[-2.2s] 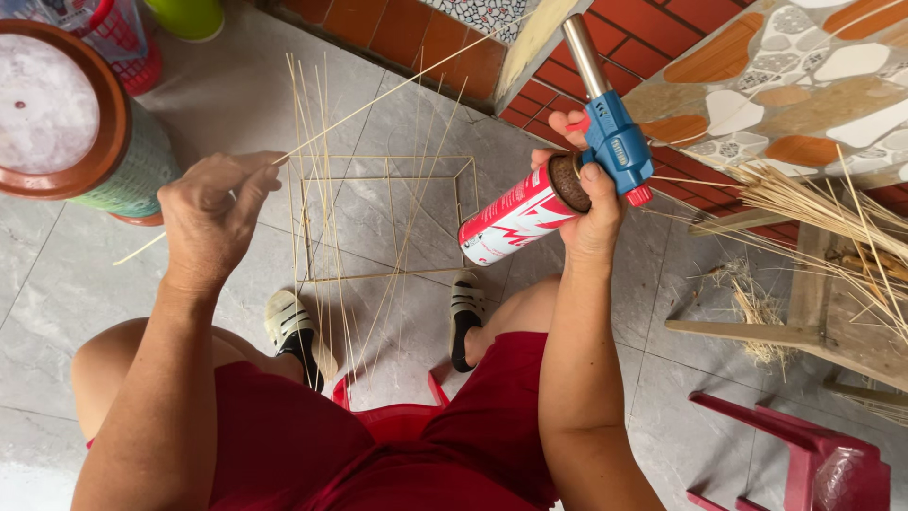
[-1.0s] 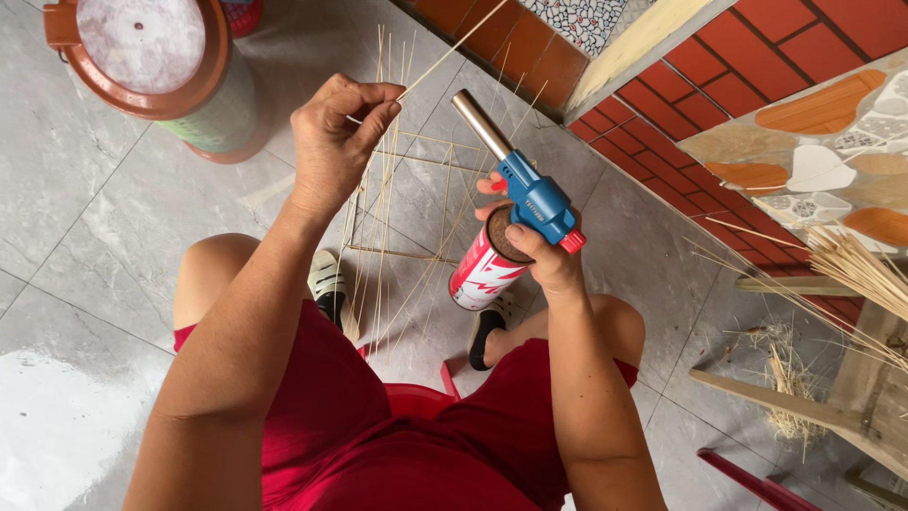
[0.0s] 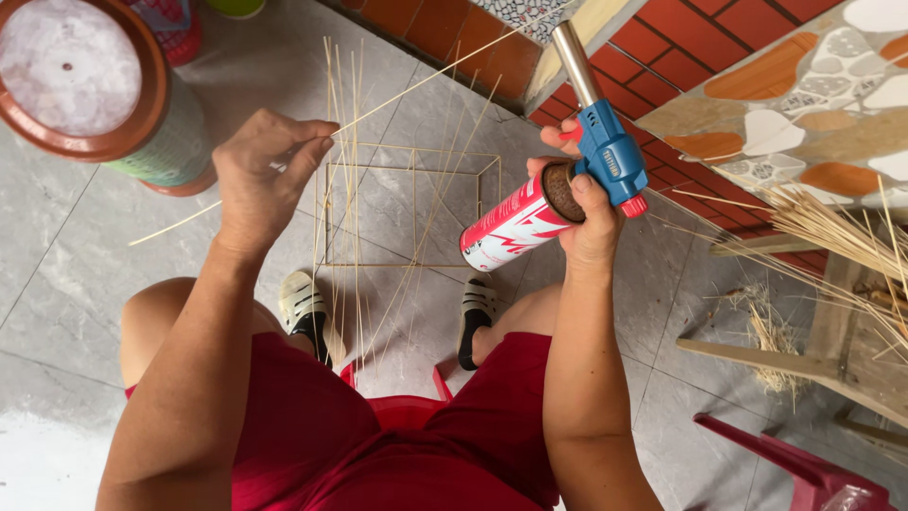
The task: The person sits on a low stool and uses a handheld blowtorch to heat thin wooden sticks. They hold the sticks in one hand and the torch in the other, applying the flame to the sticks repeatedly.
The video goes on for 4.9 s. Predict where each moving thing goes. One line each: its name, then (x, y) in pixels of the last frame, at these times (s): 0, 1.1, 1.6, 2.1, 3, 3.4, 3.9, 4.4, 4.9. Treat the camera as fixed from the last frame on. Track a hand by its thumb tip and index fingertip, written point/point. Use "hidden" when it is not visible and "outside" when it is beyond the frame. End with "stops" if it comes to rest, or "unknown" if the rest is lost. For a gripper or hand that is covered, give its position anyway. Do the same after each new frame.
blue blowtorch with red and white gas canister: (563, 192) (608, 177) (571, 177) (563, 179) (560, 184) (574, 184) (579, 187) (498, 209) (442, 216)
thin bamboo stick: (345, 125) hidden (351, 201) hidden hidden hidden hidden hidden hidden
thin bamboo stick: (430, 224) (430, 224) (430, 224) (430, 224) (422, 216) (430, 218) (436, 205) (320, 105) (313, 95)
left hand: (330, 141)/(331, 128) (277, 53)/(288, 57) (342, 180)/(341, 180) (399, 213)/(386, 214) (425, 242)/(420, 242) (447, 246)/(451, 237) (438, 219)/(450, 203) (335, 122)/(344, 116) (318, 120)/(324, 103)
right hand: (581, 180)/(577, 125) (638, 160)/(638, 112) (591, 162)/(587, 120) (578, 167)/(576, 127) (576, 172)/(572, 130) (592, 164)/(593, 120) (594, 168)/(594, 122) (506, 201)/(501, 144) (441, 207)/(428, 163)

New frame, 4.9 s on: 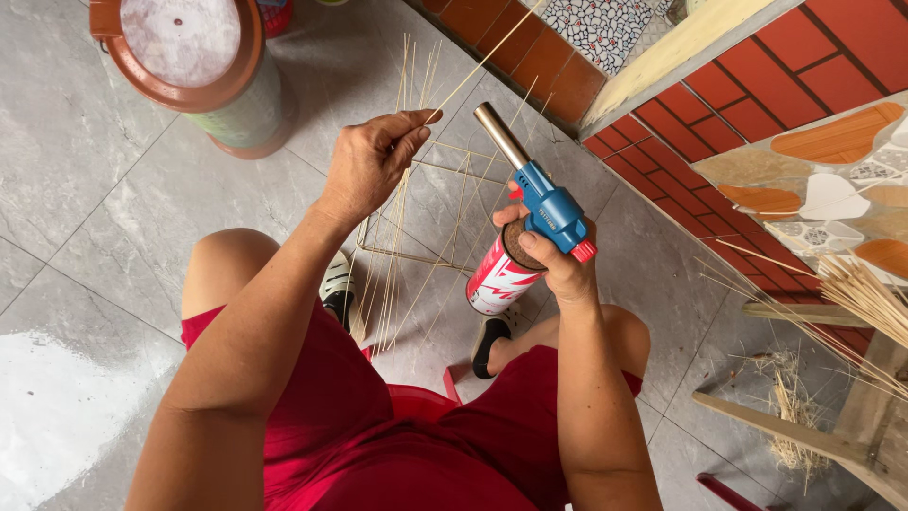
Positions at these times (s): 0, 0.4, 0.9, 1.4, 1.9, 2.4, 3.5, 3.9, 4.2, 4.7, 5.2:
blue blowtorch with red and white gas canister: (526, 243) (564, 227) (623, 220) (676, 229) (713, 239) (741, 247) (616, 237) (557, 239) (525, 243) (510, 249) (506, 240)
thin bamboo stick: (437, 111) (445, 125) (451, 141) (468, 149) (472, 151) (489, 152) (438, 151) (434, 138) (420, 110) (331, 82) (303, 134)
left hand: (427, 132)/(434, 115) (431, 147)/(439, 130) (434, 162)/(441, 147) (431, 173)/(438, 161) (417, 180)/(419, 172) (404, 185)/(394, 185) (407, 175)/(414, 162) (415, 160)/(426, 146) (420, 126)/(431, 111) (360, 81)/(351, 80) (399, 111)/(390, 112)
right hand: (529, 235)/(521, 190) (573, 219)/(569, 163) (637, 211)/(637, 158) (697, 220)/(699, 170) (742, 232)/(744, 185) (776, 243)/(781, 199) (630, 231)/(625, 180) (564, 233)/(556, 180) (531, 236)/(523, 187) (510, 241)/(501, 196) (507, 234)/(499, 188)

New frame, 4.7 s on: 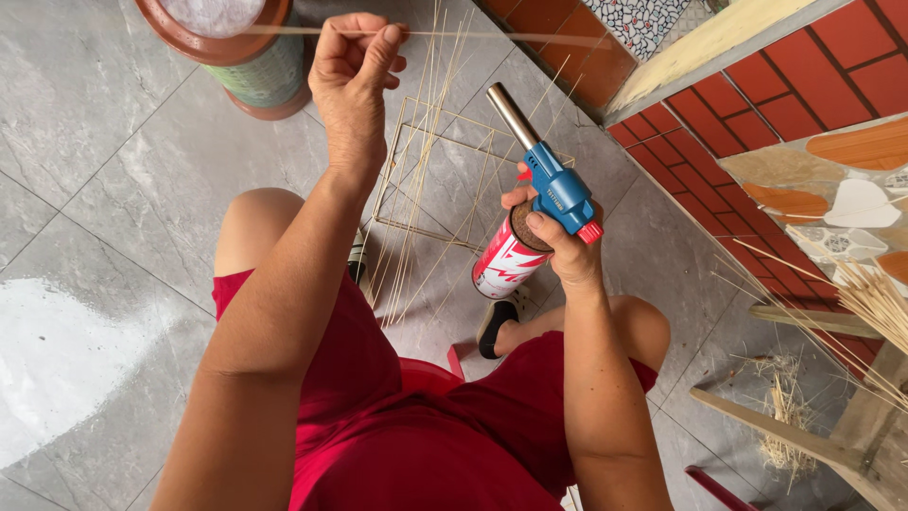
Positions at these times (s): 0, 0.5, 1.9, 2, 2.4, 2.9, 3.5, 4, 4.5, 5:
blue blowtorch with red and white gas canister: (532, 226) (529, 216) (571, 217) (560, 221) (605, 207) (538, 229) (577, 216) (612, 217) (595, 221) (538, 231)
thin bamboo stick: (362, 31) (328, 86) (352, 69) (351, 69) (352, 70) (348, 78) (350, 81) (385, 44) (457, 90) (472, 94)
left hand: (392, 32)/(383, 31) (430, 69)/(420, 71) (401, 65)/(389, 59) (402, 65)/(390, 59) (403, 64)/(390, 61) (415, 70)/(403, 68) (419, 76)/(405, 75) (424, 64)/(424, 55) (455, 97)/(466, 57) (459, 96)/(465, 93)
right hand: (534, 217)/(528, 170) (532, 209)/(527, 162) (579, 210)/(578, 158) (570, 213)/(567, 162) (619, 196)/(622, 146) (545, 220)/(542, 170) (587, 207)/(590, 153) (626, 200)/(635, 155) (604, 210)/(611, 160) (543, 222)/(538, 177)

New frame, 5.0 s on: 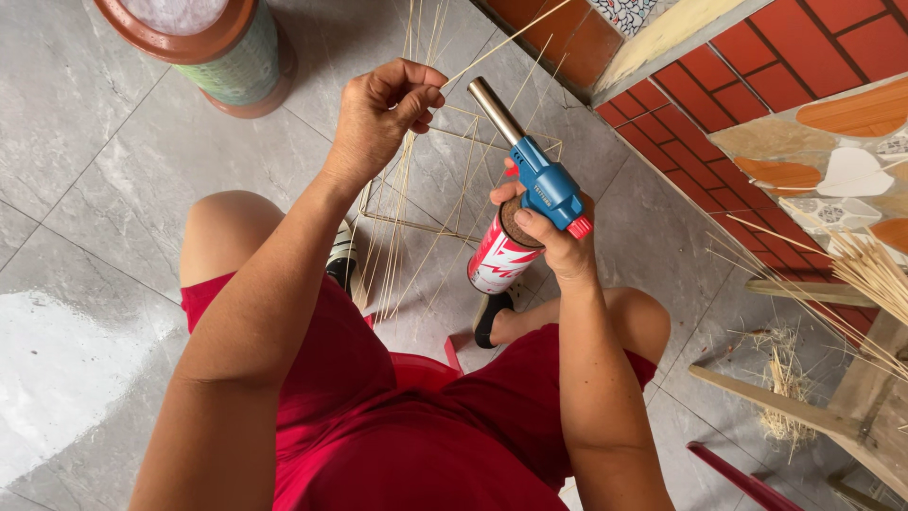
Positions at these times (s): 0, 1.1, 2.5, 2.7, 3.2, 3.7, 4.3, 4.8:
blue blowtorch with red and white gas canister: (522, 221) (695, 210) (727, 213) (708, 212) (671, 212) (641, 198) (602, 201) (563, 209)
thin bamboo stick: (447, 85) (467, 96) (380, 183) hidden hidden hidden hidden hidden
thin bamboo stick: (471, 180) (471, 180) (471, 180) (471, 180) (454, 197) (446, 111) outside (458, 36)
left hand: (434, 88)/(440, 84) (413, 112)/(418, 103) (385, 196)/(383, 193) (417, 205)/(410, 194) (448, 214)/(445, 213) (463, 122)/(464, 116) (422, 43)/(427, 17) (435, 55)/(440, 40)
right hand: (525, 212)/(519, 166) (722, 201)/(729, 152) (772, 200)/(762, 168) (744, 198)/(747, 162) (698, 197)/(708, 153) (661, 176)/(671, 132) (615, 184)/(627, 133) (571, 201)/(577, 146)

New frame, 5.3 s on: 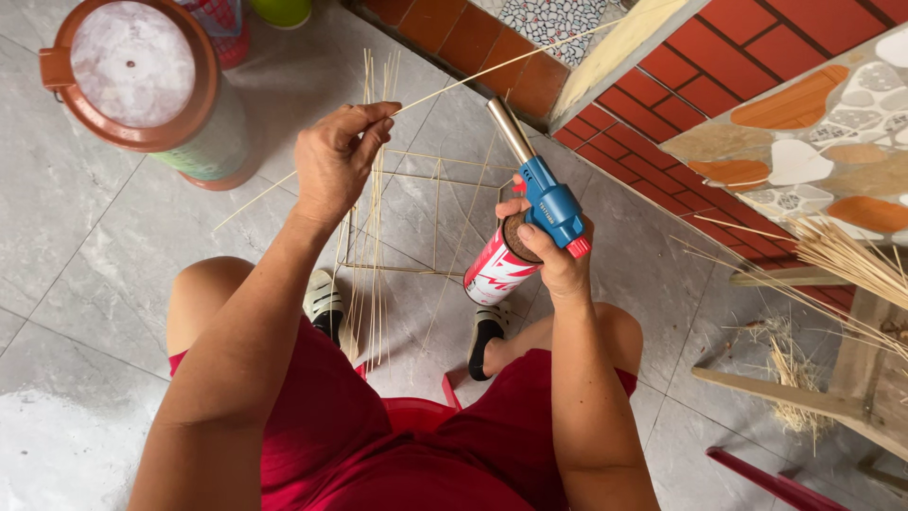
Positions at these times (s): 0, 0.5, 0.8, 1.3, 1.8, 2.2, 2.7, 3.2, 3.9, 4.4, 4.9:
blue blowtorch with red and white gas canister: (524, 236) (594, 227) (628, 227) (682, 232) (717, 240) (728, 242) (647, 234) (525, 248) (498, 250) (567, 234) (652, 231)
thin bamboo stick: (418, 102) (457, 97) (464, 102) (459, 116) (477, 121) (477, 123) (454, 116) (429, 113) (407, 126) (424, 127) (434, 134)
left hand: (389, 121)/(393, 106) (383, 132)/(389, 115) (380, 136)/(385, 121) (375, 143)/(378, 139) (374, 148)/(378, 149) (375, 148)/(376, 151) (376, 145)/(375, 142) (381, 135)/(381, 123) (382, 139)/(384, 134) (381, 146)/(380, 136) (377, 154)/(370, 159)
right hand: (527, 229)/(524, 183) (605, 221)/(611, 171) (643, 217)/(651, 170) (703, 223)/(713, 182) (748, 229)/(757, 196) (759, 229)/(769, 195) (663, 224)/(670, 178) (529, 240)/(525, 196) (500, 244)/(494, 201) (576, 229)/(577, 175) (672, 222)/(679, 174)

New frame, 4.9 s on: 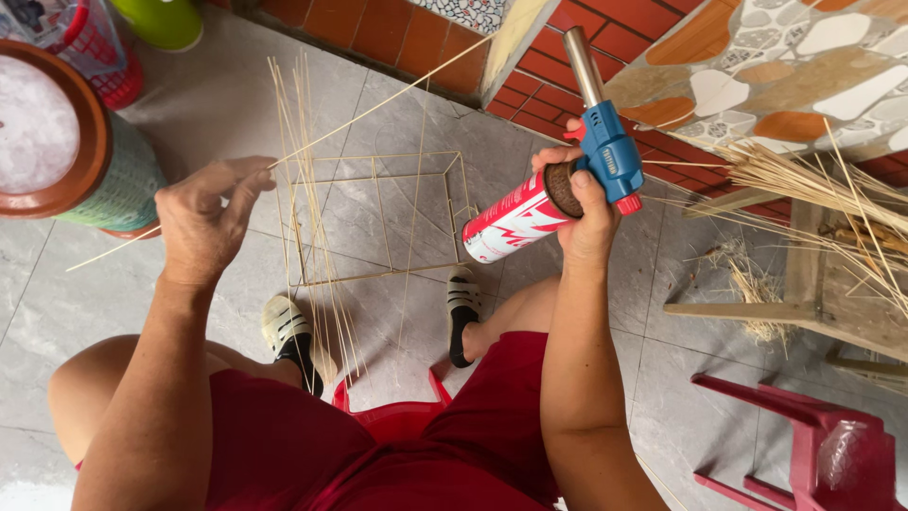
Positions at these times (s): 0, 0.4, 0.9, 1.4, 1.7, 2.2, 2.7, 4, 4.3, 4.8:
blue blowtorch with red and white gas canister: (565, 189) (609, 184) (641, 186) (648, 184) (586, 192) (533, 205) (566, 194) (402, 242) (408, 213) (441, 197)
thin bamboo stick: (324, 138) (327, 143) (342, 150) (338, 155) (327, 148) (319, 143) (307, 140) (171, 133) (294, 162) (326, 187)
left hand: (267, 173)/(262, 179) (263, 178)/(260, 191) (271, 182)/(267, 193) (272, 184)/(264, 196) (266, 178)/(263, 175) (262, 174)/(255, 179) (265, 166)/(265, 159) (257, 134)/(260, 128) (327, 166)/(338, 164) (307, 189)/(313, 178)
right hand: (579, 177)/(579, 126) (632, 170)/(632, 127) (665, 170)/(667, 129) (671, 168)/(673, 129) (600, 180)/(596, 132) (543, 195)/(534, 144) (580, 180)/(575, 132) (406, 232)/(386, 179) (413, 200)/(398, 141) (446, 180)/(430, 130)

